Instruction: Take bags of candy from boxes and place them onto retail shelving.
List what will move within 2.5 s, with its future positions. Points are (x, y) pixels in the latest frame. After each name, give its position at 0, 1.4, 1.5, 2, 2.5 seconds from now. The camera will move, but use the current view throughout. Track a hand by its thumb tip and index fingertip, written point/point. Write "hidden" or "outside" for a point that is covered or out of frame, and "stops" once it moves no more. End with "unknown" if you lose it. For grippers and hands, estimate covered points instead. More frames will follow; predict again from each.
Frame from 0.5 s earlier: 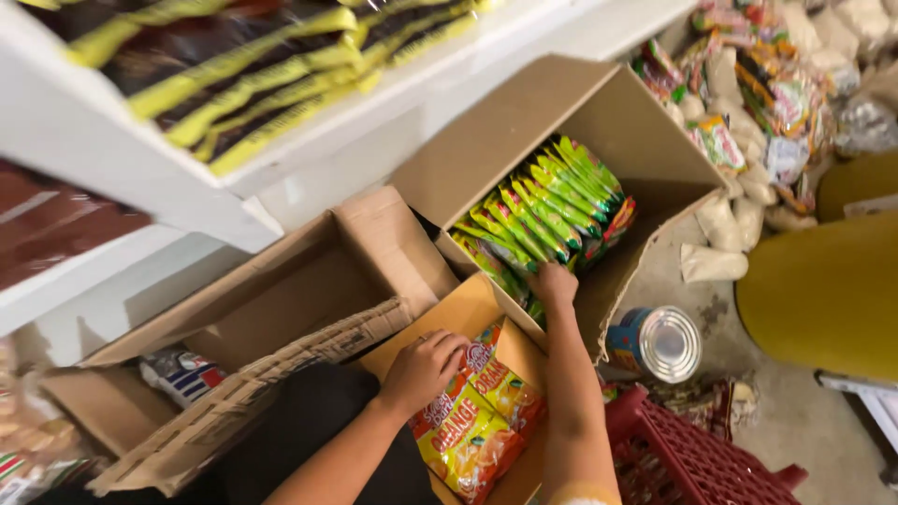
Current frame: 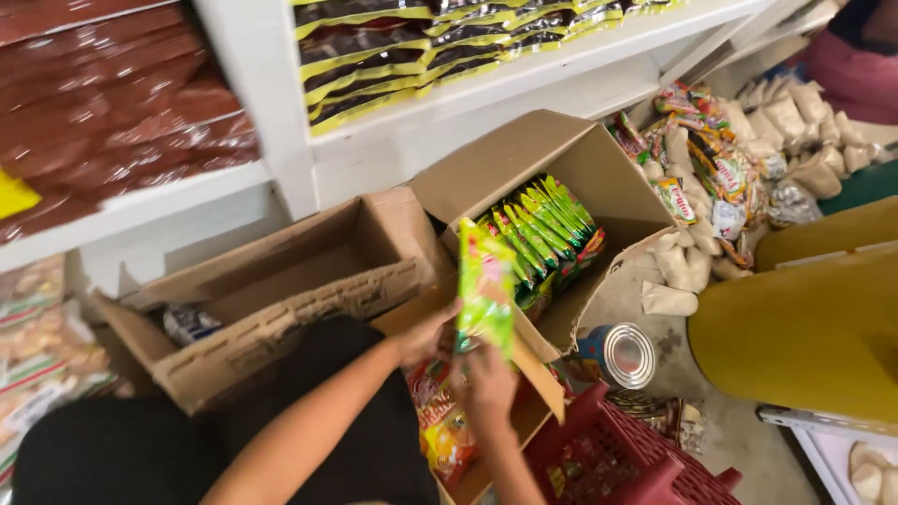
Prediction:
left hand: (458, 313)/(474, 333) outside unknown
right hand: (461, 357)/(469, 348) outside unknown

